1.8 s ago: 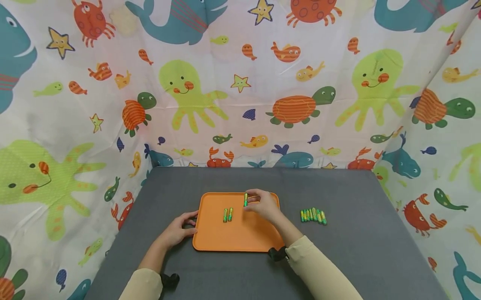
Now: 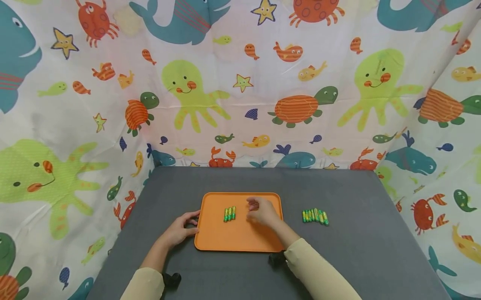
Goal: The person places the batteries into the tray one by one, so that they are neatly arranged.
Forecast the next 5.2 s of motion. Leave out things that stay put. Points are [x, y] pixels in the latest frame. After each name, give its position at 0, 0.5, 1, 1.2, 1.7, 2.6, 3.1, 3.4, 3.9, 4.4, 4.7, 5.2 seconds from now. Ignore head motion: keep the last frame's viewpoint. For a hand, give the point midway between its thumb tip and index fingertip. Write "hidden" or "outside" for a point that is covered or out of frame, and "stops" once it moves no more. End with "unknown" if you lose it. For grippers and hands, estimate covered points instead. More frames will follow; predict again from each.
green and yellow battery: [325, 218] [325, 218] [325, 218] [325, 218] [325, 218] [325, 218] [326, 216] [321, 210] [309, 201] [290, 200] [281, 199] [268, 199]
right hand: [248, 206] [273, 198] [302, 195] [308, 196] [323, 205] [324, 217] [325, 214] [320, 208] [307, 199] [289, 198] [280, 198] [268, 199]

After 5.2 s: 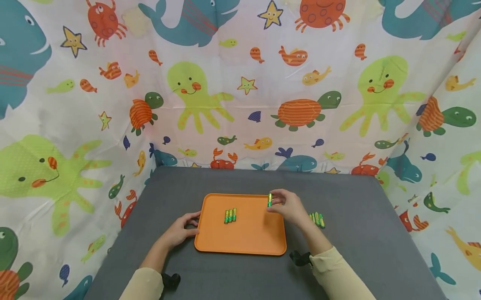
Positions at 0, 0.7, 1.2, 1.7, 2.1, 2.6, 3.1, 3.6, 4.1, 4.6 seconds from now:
green and yellow battery: [270, 201] [255, 204] [245, 210] [240, 212] stops
right hand: [270, 200] [255, 204] [245, 209] [240, 213] [241, 213] [249, 208] [263, 203] [280, 201] [296, 203] [312, 209]

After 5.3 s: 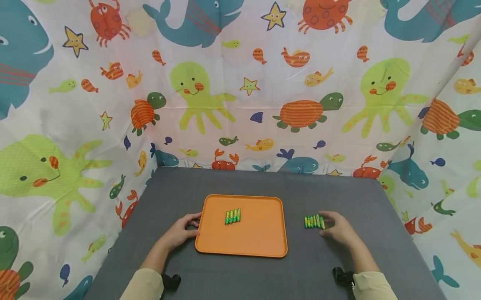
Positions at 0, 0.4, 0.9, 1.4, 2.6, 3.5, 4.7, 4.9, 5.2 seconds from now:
green and yellow battery: [322, 223] [322, 222] [323, 222] [326, 219] [298, 202] [269, 202] [245, 215] stops
right hand: [320, 222] [319, 221] [321, 222] [324, 219] [297, 201] [270, 202] [246, 214] stops

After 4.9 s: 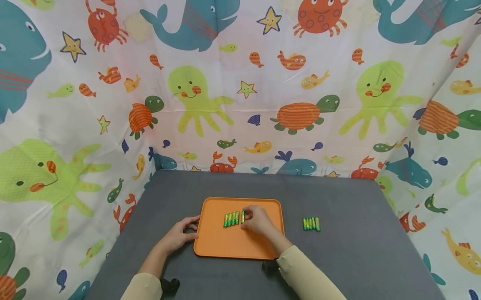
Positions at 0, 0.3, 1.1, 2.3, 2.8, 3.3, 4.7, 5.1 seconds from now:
right hand: [243, 216] [243, 216] [248, 213] [289, 206] [309, 210] [320, 220] [319, 220] [315, 214]

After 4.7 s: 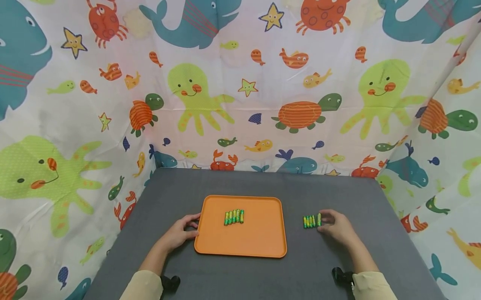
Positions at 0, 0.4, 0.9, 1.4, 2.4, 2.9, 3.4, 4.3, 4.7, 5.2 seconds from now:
green and yellow battery: [319, 220] [316, 214] [300, 206] [281, 204] [250, 212] [245, 215] stops
right hand: [319, 220] [316, 213] [300, 205] [281, 203] [252, 212] [246, 215] [254, 212] [290, 206] [305, 210] [313, 220]

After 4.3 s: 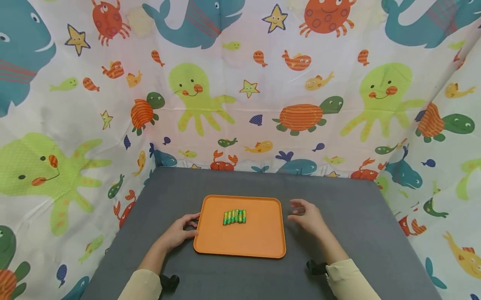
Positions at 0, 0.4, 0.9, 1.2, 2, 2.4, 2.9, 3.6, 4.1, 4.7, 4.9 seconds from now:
green and yellow battery: [313, 223] [313, 223] [313, 223] [312, 223] [311, 215] [292, 210] [266, 213] [247, 216] stops
right hand: [290, 208] [305, 212] [312, 222] [312, 223] [310, 214] [291, 209] [265, 212] [246, 215] [252, 215] [277, 209] [286, 210]

